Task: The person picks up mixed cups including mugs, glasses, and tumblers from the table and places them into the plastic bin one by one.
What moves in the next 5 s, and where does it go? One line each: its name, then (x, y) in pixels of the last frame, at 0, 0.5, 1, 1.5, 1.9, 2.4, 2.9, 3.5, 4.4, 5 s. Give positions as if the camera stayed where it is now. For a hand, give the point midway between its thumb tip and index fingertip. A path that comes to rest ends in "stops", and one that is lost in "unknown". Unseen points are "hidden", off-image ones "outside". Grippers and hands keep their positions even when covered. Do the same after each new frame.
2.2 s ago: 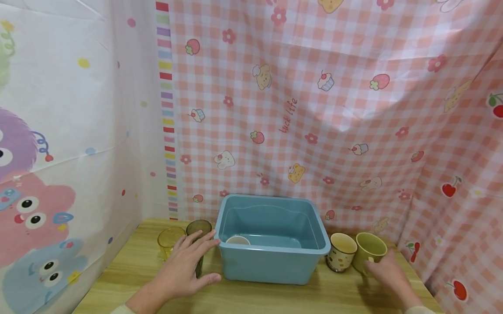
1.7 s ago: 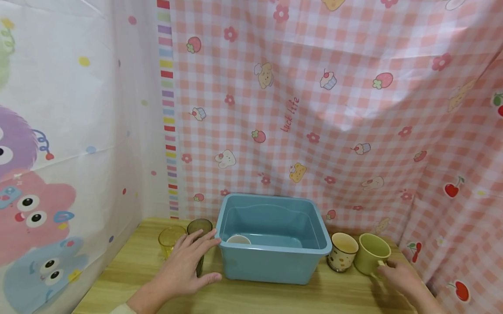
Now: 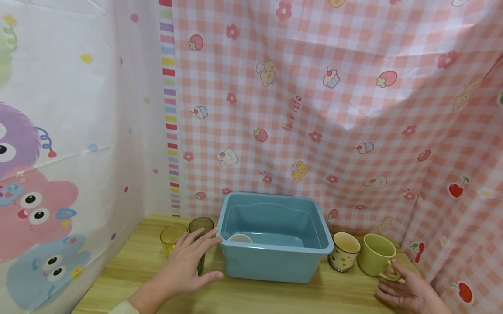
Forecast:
green ceramic mug: (376, 255) (378, 256) (380, 257) (384, 257) (387, 254) (389, 248) (392, 244) (390, 233) (378, 208) (359, 197)
right hand: (380, 261) (383, 261) (385, 261) (388, 261) (390, 258) (392, 254) (400, 250) (402, 243) (387, 216) (370, 205)

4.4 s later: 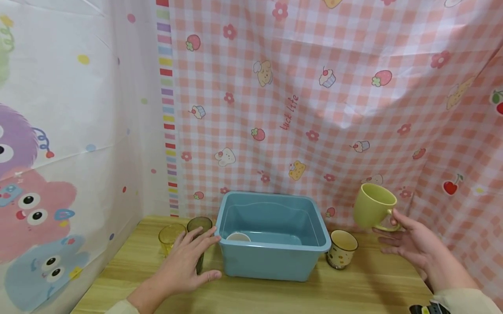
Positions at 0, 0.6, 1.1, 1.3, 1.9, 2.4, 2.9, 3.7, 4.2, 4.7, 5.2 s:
green ceramic mug: (374, 206) (356, 195) (339, 189) (332, 188) (313, 187) (297, 188) (281, 191) (258, 201) (251, 208) (249, 215) (250, 221)
right hand: (383, 213) (367, 203) (349, 197) (342, 195) (324, 192) (309, 194) (294, 197) (271, 202) (264, 207) (260, 212) (260, 216)

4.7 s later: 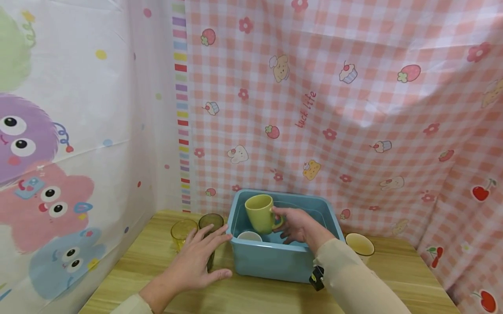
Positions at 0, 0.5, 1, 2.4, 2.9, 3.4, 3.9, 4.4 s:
green ceramic mug: (261, 215) (262, 220) (263, 224) (264, 227) (270, 228) (271, 228) (273, 230) (276, 231)
right hand: (272, 211) (272, 216) (271, 220) (273, 229) (281, 230) (282, 233) unknown

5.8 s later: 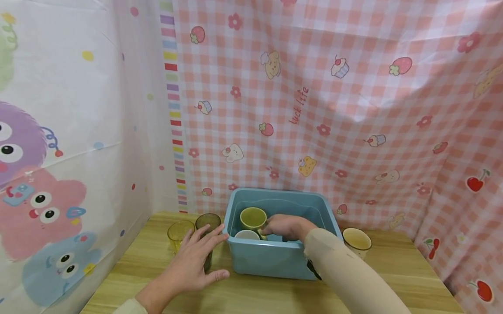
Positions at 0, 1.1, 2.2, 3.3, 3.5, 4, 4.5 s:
right hand: (259, 231) (257, 231) (284, 209) (333, 198) (341, 198) (356, 202) (372, 209)

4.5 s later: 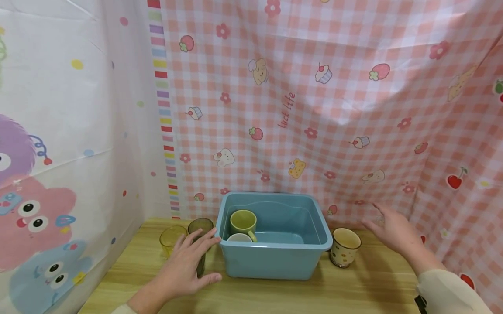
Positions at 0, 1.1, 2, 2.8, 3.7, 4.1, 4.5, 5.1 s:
right hand: (360, 208) (369, 223) (355, 239) (344, 231) (346, 238) (346, 238) (344, 237) (345, 246)

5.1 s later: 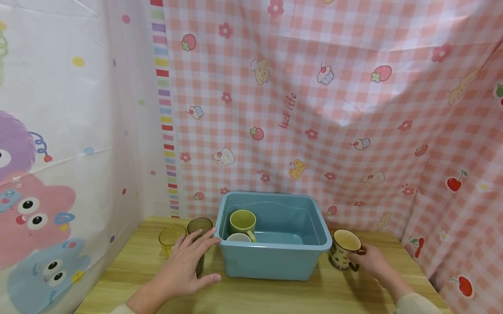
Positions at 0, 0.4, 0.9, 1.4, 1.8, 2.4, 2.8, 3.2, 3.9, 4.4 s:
cream patterned mug with brown handle: (345, 250) (349, 252) (349, 253) (349, 253) (348, 252) (353, 250) (359, 245) (361, 239) (365, 222) (360, 211)
right hand: (344, 247) (356, 251) (356, 254) (354, 252) (353, 251) (358, 248) (369, 247) (373, 242) (377, 227) (372, 215)

